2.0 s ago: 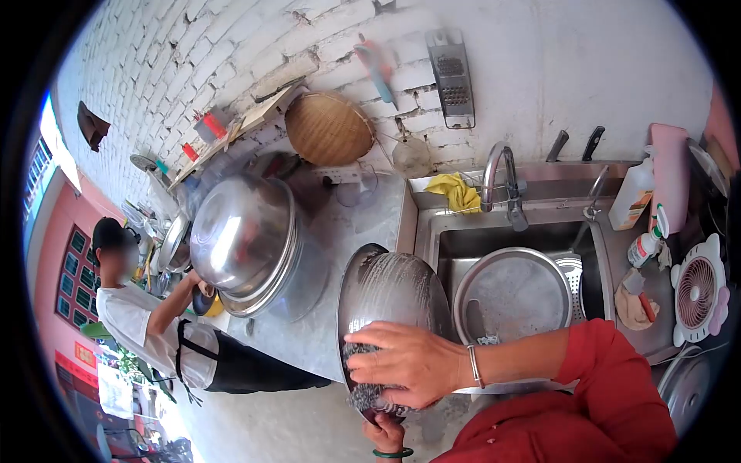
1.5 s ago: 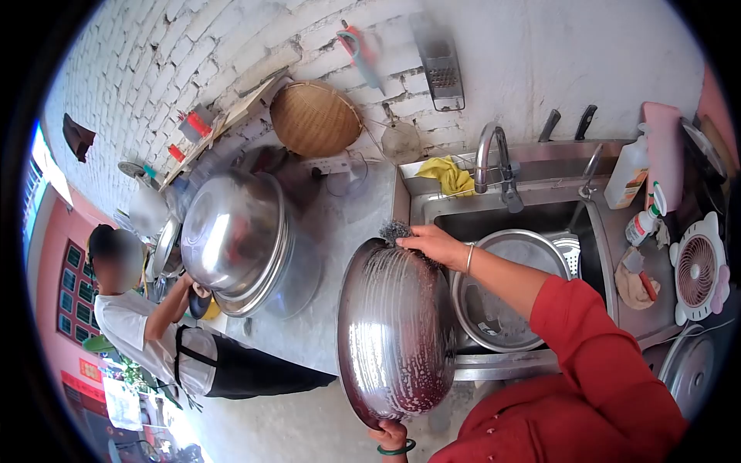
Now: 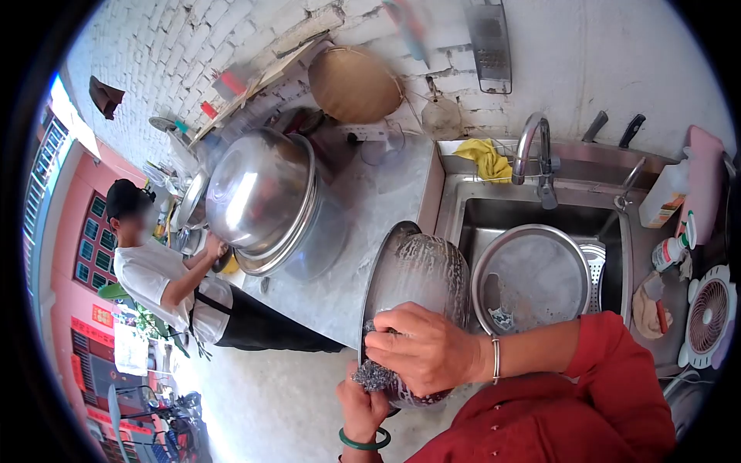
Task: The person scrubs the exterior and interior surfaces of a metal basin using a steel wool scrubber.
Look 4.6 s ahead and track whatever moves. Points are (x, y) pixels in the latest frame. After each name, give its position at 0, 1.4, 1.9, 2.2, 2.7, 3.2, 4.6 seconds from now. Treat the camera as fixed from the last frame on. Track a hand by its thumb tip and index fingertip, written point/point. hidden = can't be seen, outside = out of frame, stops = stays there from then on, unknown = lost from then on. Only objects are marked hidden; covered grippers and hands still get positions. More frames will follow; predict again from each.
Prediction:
large soapy metal basin: (415, 301) (420, 308) (407, 313) (408, 325) (403, 322) (398, 317) (406, 311)
steel wool scrubber: (375, 373) (387, 326) (402, 354) (439, 232) (441, 235) (413, 251) (387, 371)
left hand: (377, 370)/(375, 371) (377, 375)/(376, 374) (353, 375)/(343, 361) (355, 382)/(350, 369) (347, 378)/(349, 372) (342, 371)/(337, 361) (352, 338)/(357, 342)
right hand: (401, 357)/(377, 351) (407, 340)/(390, 327) (406, 379)/(394, 350) (439, 245)/(433, 249) (442, 241)/(437, 251) (408, 264)/(405, 248) (407, 391)/(383, 375)

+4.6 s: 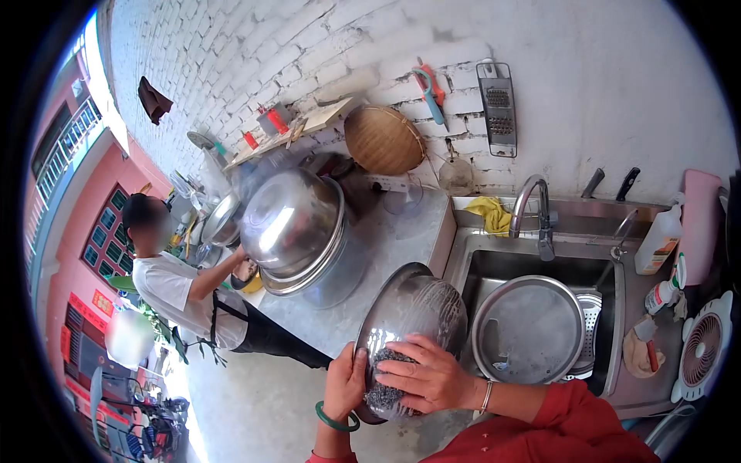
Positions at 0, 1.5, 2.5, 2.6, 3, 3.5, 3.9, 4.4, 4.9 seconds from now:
large soapy metal basin: (409, 333) (422, 346) (442, 349) (443, 350) (445, 344) (443, 352) (443, 343) stops
steel wool scrubber: (388, 376) (400, 310) (420, 337) (421, 342) (413, 380) (418, 338) (418, 359) (416, 349) (418, 366)
left hand: (362, 350)/(365, 355) (428, 397)/(398, 368) (417, 398)/(415, 392) (419, 398)/(416, 392) (416, 400)/(414, 396) (418, 402)/(415, 398) (418, 404)/(416, 405) (418, 400)/(415, 399) (420, 402)/(416, 399)
right hand: (402, 396)/(385, 377) (416, 324)/(407, 306) (438, 349)/(429, 326) (440, 354)/(433, 333) (439, 377)/(426, 363) (441, 345)/(429, 328) (445, 363)/(431, 348) (441, 350)/(433, 339) (448, 359)/(435, 346)

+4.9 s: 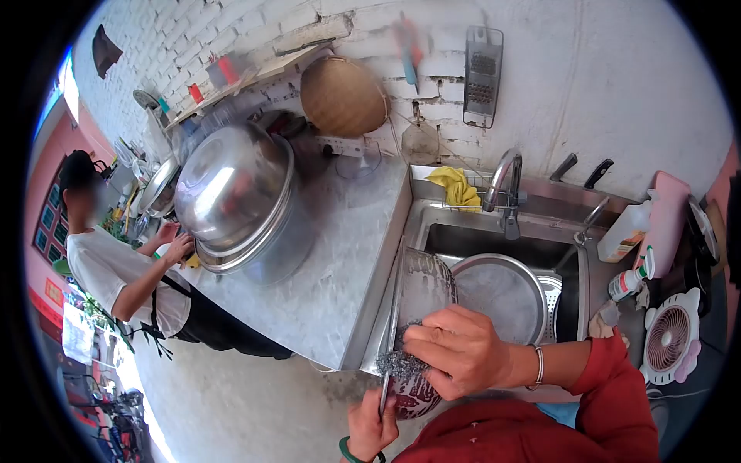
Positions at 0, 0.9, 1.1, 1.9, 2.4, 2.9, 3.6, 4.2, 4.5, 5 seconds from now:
large soapy metal basin: (419, 328) (417, 330) (418, 339) (405, 322) (401, 339) (412, 339) stops
steel wool scrubber: (399, 363) (397, 371) (401, 311) (386, 386) (386, 260) (396, 256) (398, 258) (395, 259) (399, 263) (405, 270)
left hand: (395, 399)/(390, 396) (392, 398)/(387, 395) (390, 398)/(386, 395) (378, 399)/(370, 398) (370, 403)/(366, 407) (381, 403)/(379, 405) stops
right hand: (434, 353)/(421, 338) (431, 362)/(416, 350) (431, 322)/(424, 307) (411, 381)/(398, 368) (396, 325)/(401, 244) (403, 323)/(416, 245) (405, 328)/(419, 253) (404, 331)/(419, 257) unknown

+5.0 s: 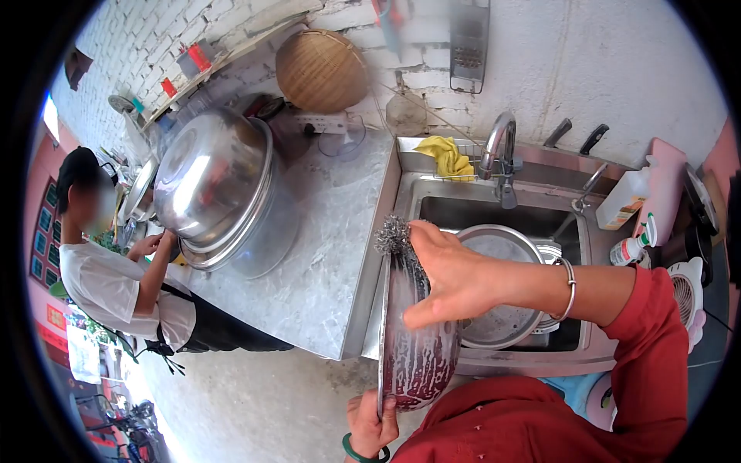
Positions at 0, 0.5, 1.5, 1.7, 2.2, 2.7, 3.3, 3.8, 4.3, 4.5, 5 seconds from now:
large soapy metal basin: (418, 326) (418, 329) (421, 303) (418, 301) (417, 293) (410, 319) (414, 298) (413, 321) (421, 314) (433, 284) (420, 306)
steel wool scrubber: (401, 248) (409, 256) (395, 417) (389, 417) (365, 368) (340, 303) (340, 378) (369, 231) (374, 233) (350, 373) (390, 193)
left hand: (393, 398)/(389, 400) (392, 394)/(388, 395) (416, 409)/(409, 394) (418, 404)/(405, 397) (396, 389)/(396, 389) (383, 383)/(378, 381) (388, 384)/(385, 384) (384, 398)/(385, 392) (390, 392)/(389, 384) (398, 375)/(397, 373) (371, 392)/(371, 396)

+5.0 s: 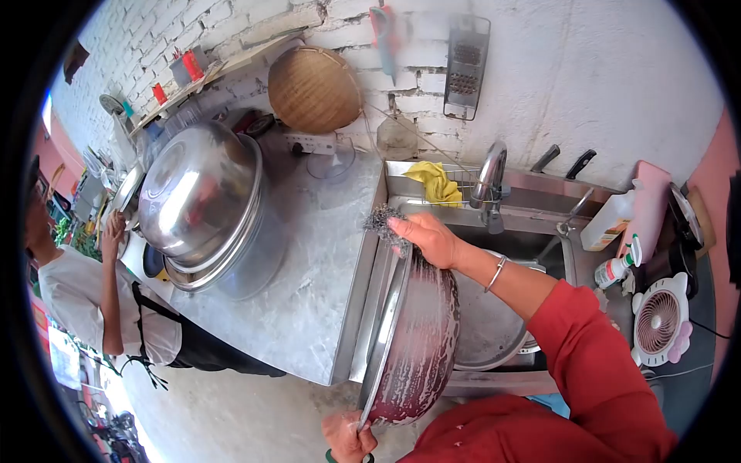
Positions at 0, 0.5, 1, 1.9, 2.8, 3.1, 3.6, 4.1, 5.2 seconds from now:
large soapy metal basin: (411, 333) (402, 333) (406, 336) (398, 315) (388, 339) (402, 342) (398, 340) (394, 339) (387, 336)
steel wool scrubber: (384, 223) (354, 237) (343, 284) (335, 403) (359, 233) (315, 367) (372, 233) (335, 296) (393, 225)
left hand: (364, 417)/(365, 421) (369, 399)/(365, 403) (368, 395)/(366, 400) (381, 393)/(375, 401) (334, 419)/(337, 418) (364, 402)/(363, 405) (350, 427)/(357, 425) (352, 405)/(355, 408) (343, 428)/(352, 428)
right hand: (392, 223)/(408, 249) (362, 247)/(380, 250) (355, 298)/(380, 290) (350, 400)/(366, 383) (369, 223)/(393, 247) (328, 374)/(356, 358) (380, 221)/(385, 253) (345, 294)/(367, 290) (400, 210)/(401, 239)

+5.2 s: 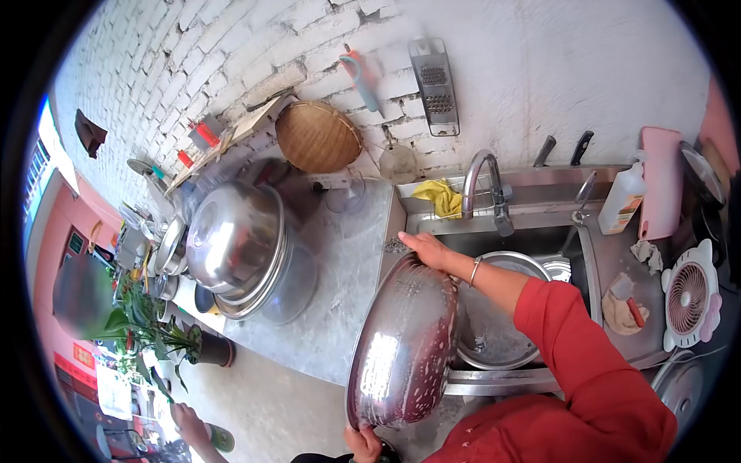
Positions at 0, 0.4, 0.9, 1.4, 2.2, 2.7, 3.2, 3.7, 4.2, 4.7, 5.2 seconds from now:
large soapy metal basin: (402, 341) (414, 345) (412, 353) (458, 351) (377, 385) (378, 378) (412, 372) (376, 342) (354, 338) (362, 348) (374, 341)
steel wool scrubber: (397, 245) (338, 332) (388, 282) (487, 257) (367, 279) (349, 373) (410, 285) (429, 299) (450, 315) (407, 364) (400, 379)
left hand: (364, 422)/(374, 423) (375, 382)/(373, 393) (395, 383)/(387, 390) (406, 401)/(405, 398) (337, 414)/(341, 422) (377, 409)/(368, 410) (364, 439)/(363, 440) (330, 419)/(341, 416) (323, 410)/(331, 391) (327, 414)/(332, 396) (328, 397)/(335, 383)
right hand: (400, 232)/(407, 257) (344, 331)/(373, 327) (395, 281)/(413, 282) (490, 245)/(484, 269) (367, 277)/(371, 288) (351, 376)/(368, 361) (414, 272)/(409, 294) (429, 293)/(412, 302) (443, 323)/(431, 326) (423, 370)/(414, 344) (419, 381)/(398, 364)

